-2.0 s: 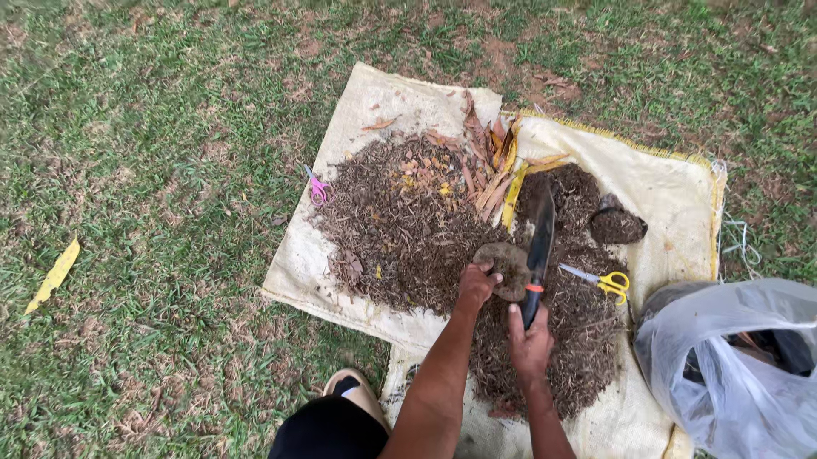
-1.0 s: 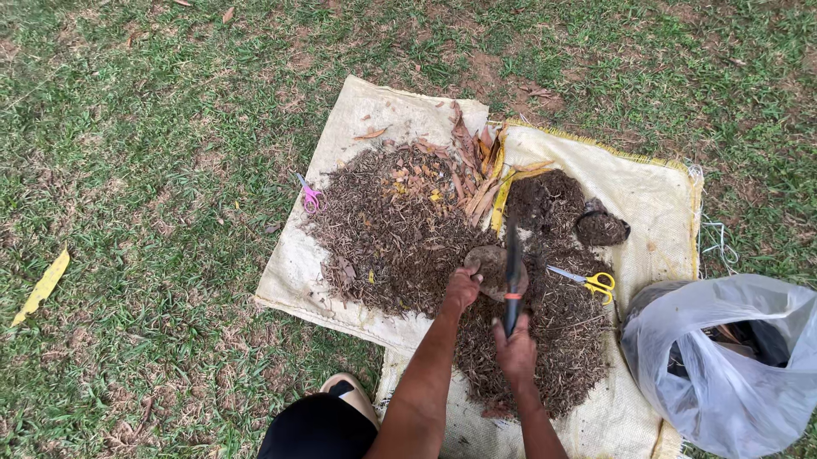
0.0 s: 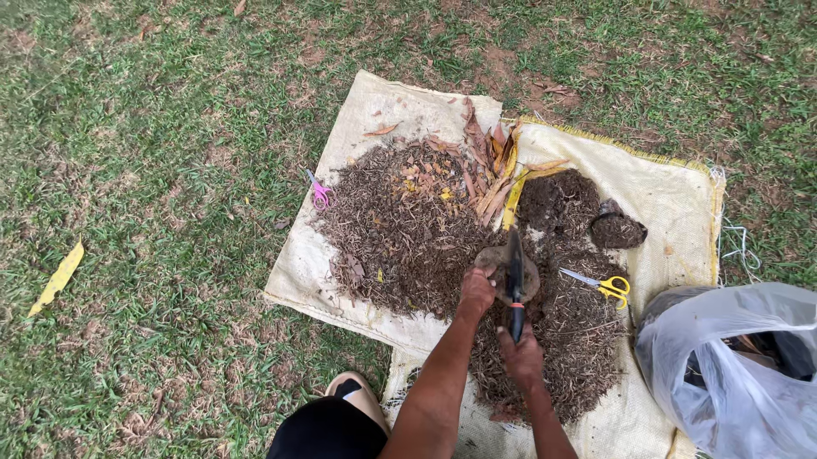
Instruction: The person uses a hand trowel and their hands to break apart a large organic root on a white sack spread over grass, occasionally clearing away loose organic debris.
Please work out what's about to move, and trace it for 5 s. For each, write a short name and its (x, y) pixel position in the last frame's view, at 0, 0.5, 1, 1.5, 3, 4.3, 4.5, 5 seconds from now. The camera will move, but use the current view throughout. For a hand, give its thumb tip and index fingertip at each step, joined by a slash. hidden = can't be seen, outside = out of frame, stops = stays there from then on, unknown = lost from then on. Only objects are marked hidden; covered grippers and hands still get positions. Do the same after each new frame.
black hand trowel with orange collar: (516, 279) (516, 279) (542, 273) (543, 266) (546, 288) (534, 279) (518, 285) (516, 292)
right hand: (500, 330)/(508, 327) (501, 331)/(515, 334) (514, 325)/(523, 329) (515, 317)/(525, 324) (522, 337)/(531, 340) (511, 333)/(522, 339) (501, 337)/(511, 337) (500, 339)/(518, 339)

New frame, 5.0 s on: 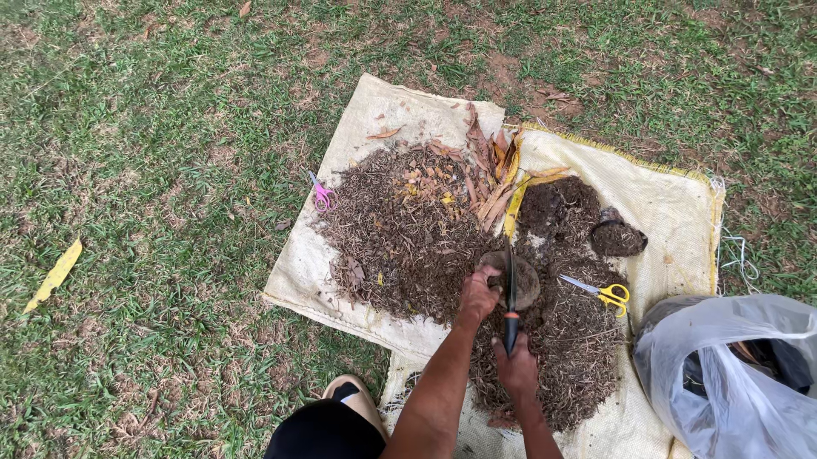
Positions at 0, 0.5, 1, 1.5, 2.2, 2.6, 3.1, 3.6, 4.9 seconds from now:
black hand trowel with orange collar: (512, 291) (513, 285) (514, 285) (523, 279) (513, 280) (532, 274) (531, 267) (514, 272) (537, 258)
right hand: (495, 337)/(513, 337) (500, 334)/(512, 337) (501, 335)/(511, 338) (505, 327)/(513, 330) (497, 330)/(511, 332) (509, 326)/(519, 330) (508, 320)/(519, 324) (501, 326)/(511, 329) (511, 313)/(524, 320)

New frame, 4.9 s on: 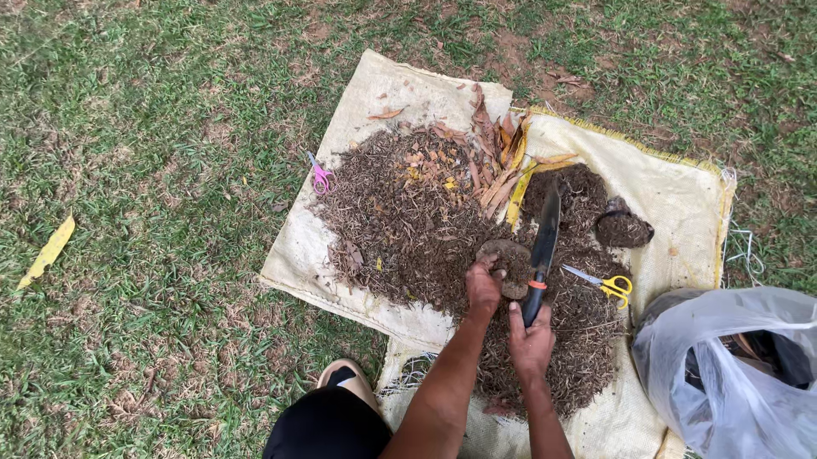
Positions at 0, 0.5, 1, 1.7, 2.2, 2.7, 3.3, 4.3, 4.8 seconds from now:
black hand trowel with orange collar: (543, 252) (538, 258) (512, 270) (524, 260) (527, 255) (529, 263) (512, 279) (551, 278) (531, 269)
left hand: (498, 274)/(496, 258) (499, 274)/(500, 262) (499, 267)/(500, 258) (491, 271)/(495, 262) (488, 277)/(489, 269) (496, 280)/(498, 273) (496, 276)/(497, 274) (492, 298)/(486, 290) (491, 275)/(497, 267)
right hand: (514, 308)/(527, 315) (510, 312)/(521, 317) (500, 322)/(511, 328) (502, 315)/(513, 318) (507, 310)/(516, 316) (510, 319)/(523, 322) (500, 329)/(517, 329) (523, 329)/(534, 334) (509, 325)/(520, 325)

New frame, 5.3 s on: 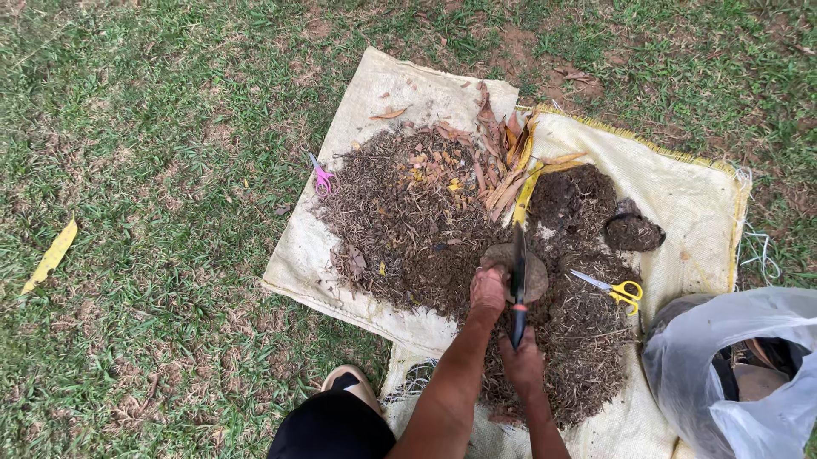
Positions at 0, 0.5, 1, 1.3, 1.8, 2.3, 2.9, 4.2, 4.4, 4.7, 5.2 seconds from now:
black hand trowel with orange collar: (518, 280) (498, 275) (520, 247) (576, 285) (563, 304) (542, 308) (529, 270) (558, 304) (557, 301) (563, 294) (539, 326)
left hand: (501, 271)/(508, 269) (448, 258)/(450, 251) (452, 239)/(449, 216) (504, 311)/(510, 299) (533, 330)/(552, 293) (499, 319)/(513, 308) (457, 223)/(450, 197) (516, 294)/(546, 281) (513, 294)/(545, 279) (515, 307)/(537, 298) (500, 324)/(493, 289)
right hand: (504, 336)/(517, 333) (482, 329)/(494, 330) (496, 298)/(507, 304) (546, 330)/(559, 335) (540, 352)/(554, 351) (514, 354)/(532, 354) (506, 317)/(517, 324) (528, 346)/(565, 337) (530, 342)/(571, 330) (539, 338)/(572, 328) (504, 359)/(539, 353)

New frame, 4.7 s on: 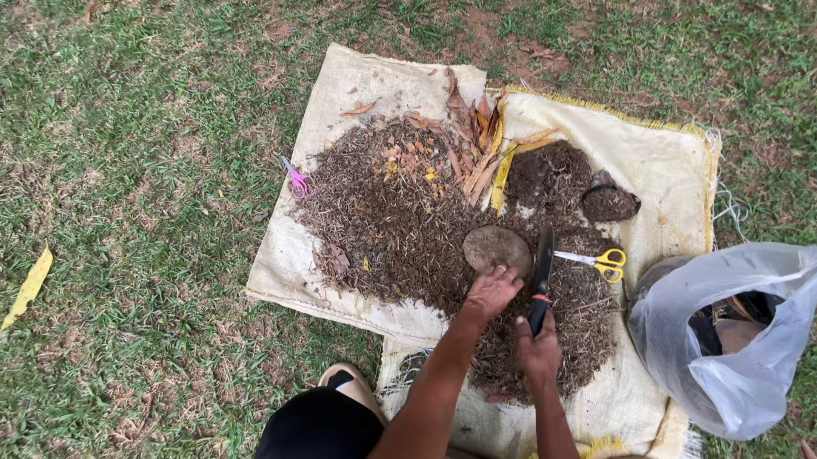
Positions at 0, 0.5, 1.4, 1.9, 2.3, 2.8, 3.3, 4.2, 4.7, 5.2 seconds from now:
black hand trowel with orange collar: (541, 275) (521, 309) (487, 333) (469, 253) (473, 275) (457, 287) (448, 213) (487, 229) (516, 272) (540, 262)
left hand: (498, 293)/(519, 281) (484, 310)/(475, 277) (467, 291)/(478, 269) (451, 222)/(446, 187) (440, 287)/(421, 238) (429, 284)/(425, 244) (422, 198)/(393, 177) (451, 210)/(433, 191) (447, 346)/(472, 304) (498, 238)/(480, 213)
right hand: (521, 320)/(552, 308) (490, 344)/(525, 335) (476, 369)/(475, 358) (463, 290)/(467, 271) (467, 324)/(490, 292) (442, 332)/(466, 310) (437, 257)/(459, 231) (471, 282)/(506, 258) (501, 316)/(533, 292) (516, 306)/(548, 285)

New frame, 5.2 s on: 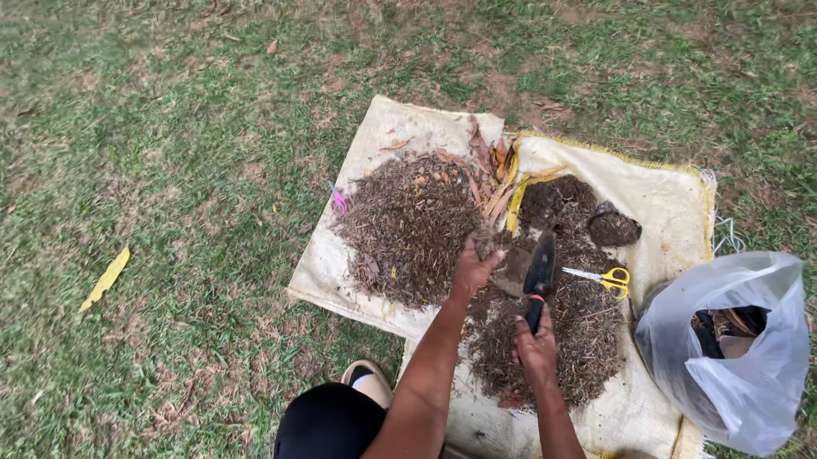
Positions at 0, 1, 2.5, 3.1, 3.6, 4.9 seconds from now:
black hand trowel with orange collar: (539, 277) (452, 263) (446, 239) (557, 277) (557, 269) (506, 293)
dark clump of roots and soil: (541, 204) (541, 204) (541, 204) (541, 204) (519, 195) (473, 262)
left hand: (500, 257)/(483, 235) (420, 246)/(410, 230) (436, 281)/(420, 255) (519, 259)/(503, 232) (535, 222)/(517, 198) (454, 246)/(439, 238)
right hand: (516, 318)/(547, 300) (448, 306)/(470, 280) (444, 283)/(464, 256) (529, 315)/(534, 321) (530, 307)/(531, 314) (500, 337)/(499, 338)

